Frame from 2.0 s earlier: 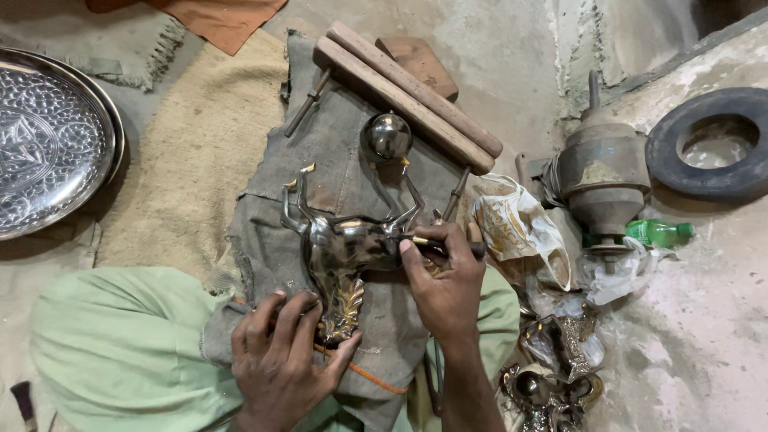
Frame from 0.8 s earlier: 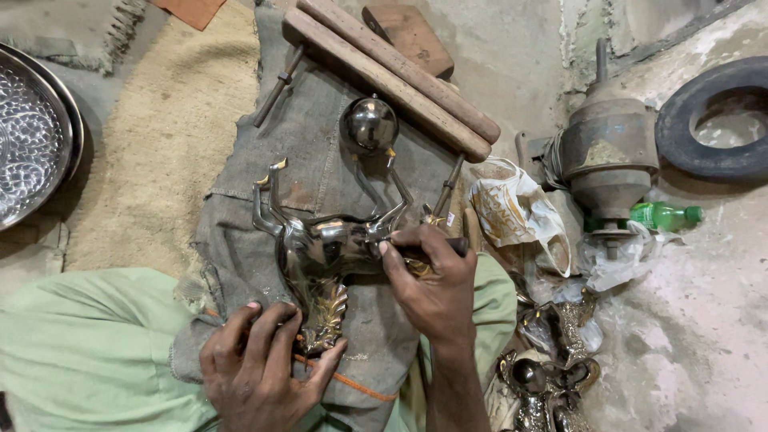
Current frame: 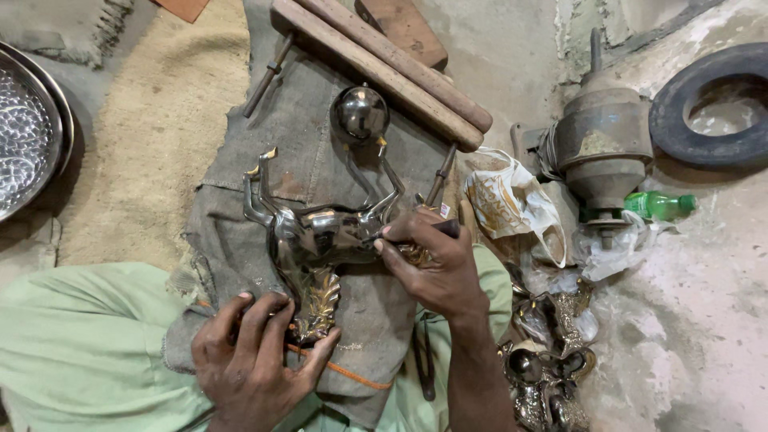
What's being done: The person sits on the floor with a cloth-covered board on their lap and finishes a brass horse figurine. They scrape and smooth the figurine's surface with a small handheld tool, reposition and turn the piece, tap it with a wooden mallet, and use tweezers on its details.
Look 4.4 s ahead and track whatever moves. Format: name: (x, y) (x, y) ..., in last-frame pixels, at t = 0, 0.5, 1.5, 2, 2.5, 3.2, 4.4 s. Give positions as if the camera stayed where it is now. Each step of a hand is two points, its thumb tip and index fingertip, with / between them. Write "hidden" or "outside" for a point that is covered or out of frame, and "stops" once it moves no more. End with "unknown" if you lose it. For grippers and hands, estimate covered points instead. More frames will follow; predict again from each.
dark brass horse figurine: (324, 236) (362, 249) (331, 260) (358, 285) (347, 303) (324, 321) (373, 322)
small dark-handled scraping tool: (415, 233) (461, 238) (434, 250) (465, 277) (459, 321) (436, 331) (487, 331)
left hand: (326, 329)/(285, 303) (369, 352)/(327, 324) (333, 362)/(288, 335) (357, 391)/(314, 364) (346, 416)/(301, 389) outside/(272, 413) outside/(330, 408)
right hand: (376, 243)/(386, 236) (432, 262)/(440, 253) (393, 259)/(406, 252) (424, 290)/(439, 283) (415, 320)/(432, 318) (385, 328)/(409, 318) (444, 337)/(460, 332)

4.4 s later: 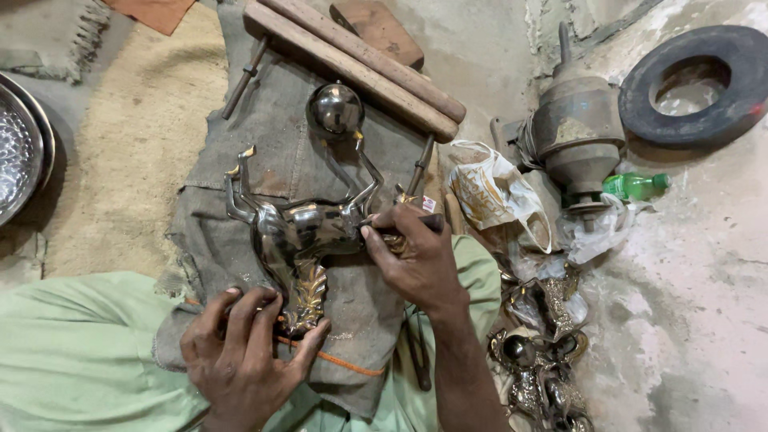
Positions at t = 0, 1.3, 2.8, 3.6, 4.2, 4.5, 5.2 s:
dark brass horse figurine: (311, 230) (294, 233) (296, 237) (293, 226) (293, 234) (285, 229) (287, 221)
small dark-handled scraping tool: (402, 223) (374, 219) (378, 215) (368, 200) (354, 222) (339, 232) (429, 278)
left hand: (319, 322)/(276, 298) (304, 328)/(257, 303) (305, 335)/(258, 308) (303, 322)/(257, 298) (300, 328)/(254, 302) (296, 324)/(249, 297) (295, 316)/(244, 284)
right hand: (367, 232)/(380, 226) (335, 228)/(345, 222) (347, 236)/(358, 225) (345, 230)/(353, 217) (323, 243)/(331, 227) (310, 248)/(317, 234) (411, 279)/(422, 272)

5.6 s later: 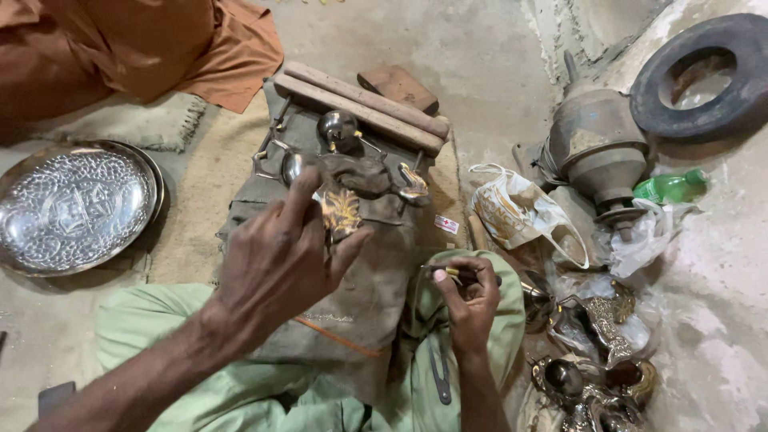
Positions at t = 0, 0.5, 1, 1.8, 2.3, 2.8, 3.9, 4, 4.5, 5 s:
dark brass horse figurine: (338, 175) (333, 98) (275, 154) (222, 147) (228, 189) (256, 233) (241, 209) stops
small dark-handled scraping tool: (460, 274) (412, 136) (397, 194) (309, 161) (314, 187) (311, 217) (297, 189) stops
left hand: (364, 240)/(300, 237) (365, 73)/(309, 95) (284, 58)/(252, 86) (182, 93)/(201, 58) (154, 132)/(174, 125) (207, 205)/(209, 193) (202, 187)/(203, 176) stops
right hand: (436, 273)/(455, 260) (375, 108)/(413, 111) (388, 193)/(400, 162) (283, 161)/(295, 152) (288, 192)/(299, 180) (290, 222)/(298, 211) (275, 200)/(280, 192) (275, 200)/(282, 193) (276, 202)/(283, 192) (277, 206)/(282, 197)

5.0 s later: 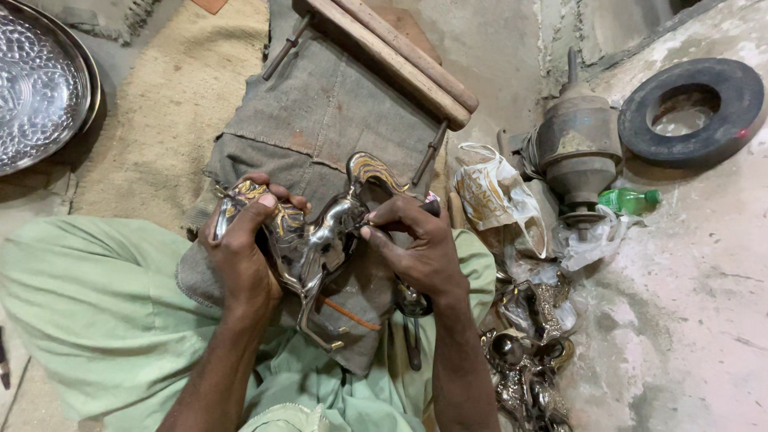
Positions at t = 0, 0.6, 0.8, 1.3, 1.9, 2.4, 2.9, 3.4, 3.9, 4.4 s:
small dark-handled scraping tool: (401, 216) (404, 210) (398, 200) (391, 193) (397, 204) (402, 214) (405, 220) (404, 217) (396, 209) (402, 223)
right hand: (367, 234)/(377, 224) (372, 229)/(382, 215) (369, 218)/(376, 206) (364, 215)/(370, 202) (367, 220)/(375, 211) (367, 227)/(380, 218) (373, 233)/(385, 223) (374, 231)/(386, 222) (364, 224)/(372, 217) (368, 234)/(379, 227)

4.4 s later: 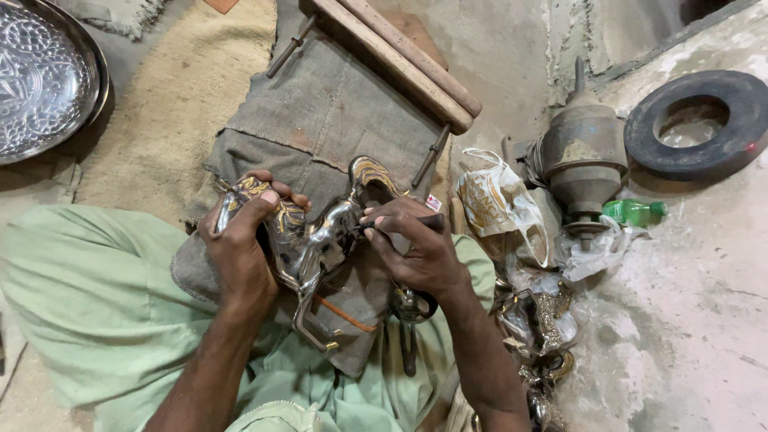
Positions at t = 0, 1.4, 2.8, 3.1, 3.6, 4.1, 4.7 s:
dark brass horse figurine: (322, 240) (318, 229) (311, 213) (312, 214) (315, 200) (313, 194) (316, 192)
small dark-handled scraping tool: (401, 223) (392, 211) (383, 195) (384, 198) (387, 180) (387, 173) (390, 173)
left hand: (268, 196)/(267, 177) (264, 185)/(262, 164) (256, 169)/(256, 152) (257, 171)/(257, 153) (260, 149)/(258, 132) (257, 143)/(256, 125) (255, 139)/(256, 122)
right hand: (366, 233)/(377, 226) (356, 214)/(369, 208) (350, 207)/(360, 201) (353, 214)/(363, 208) (359, 197)/(367, 190) (357, 191)/(367, 184) (361, 190)/(370, 181)

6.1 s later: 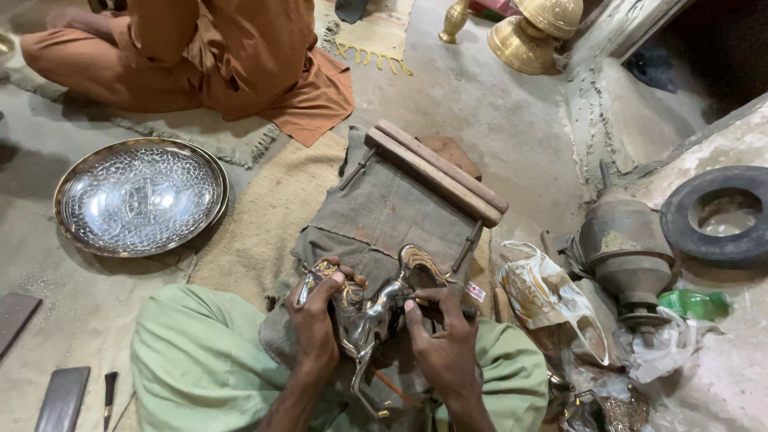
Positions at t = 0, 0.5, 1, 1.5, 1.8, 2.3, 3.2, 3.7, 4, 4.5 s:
dark brass horse figurine: (379, 316) (380, 313) (380, 313) (387, 318) (387, 322) (388, 320) (388, 321) (389, 335) (394, 348) (404, 354)
small dark-handled scraping tool: (438, 305) (439, 305) (443, 315) (453, 325) (454, 328) (453, 326) (453, 326) (458, 343) (465, 359) (476, 364)
left hand: (337, 276)/(336, 262) (336, 274)/(335, 258) (340, 279)/(339, 262) (347, 286)/(348, 269) (346, 289)/(347, 272) (348, 287)/(349, 269) (347, 286)/(350, 269) (347, 301)/(348, 282) (350, 312)/(351, 292) (358, 318)/(359, 298)
right hand: (409, 304)/(419, 294) (411, 304)/(419, 295) (414, 314)/(422, 305) (424, 320)/(429, 310) (424, 322)/(429, 312) (423, 321)/(429, 309) (425, 321)/(431, 309) (431, 338)/(437, 326) (434, 352)/(441, 343) (445, 357)/(455, 347)

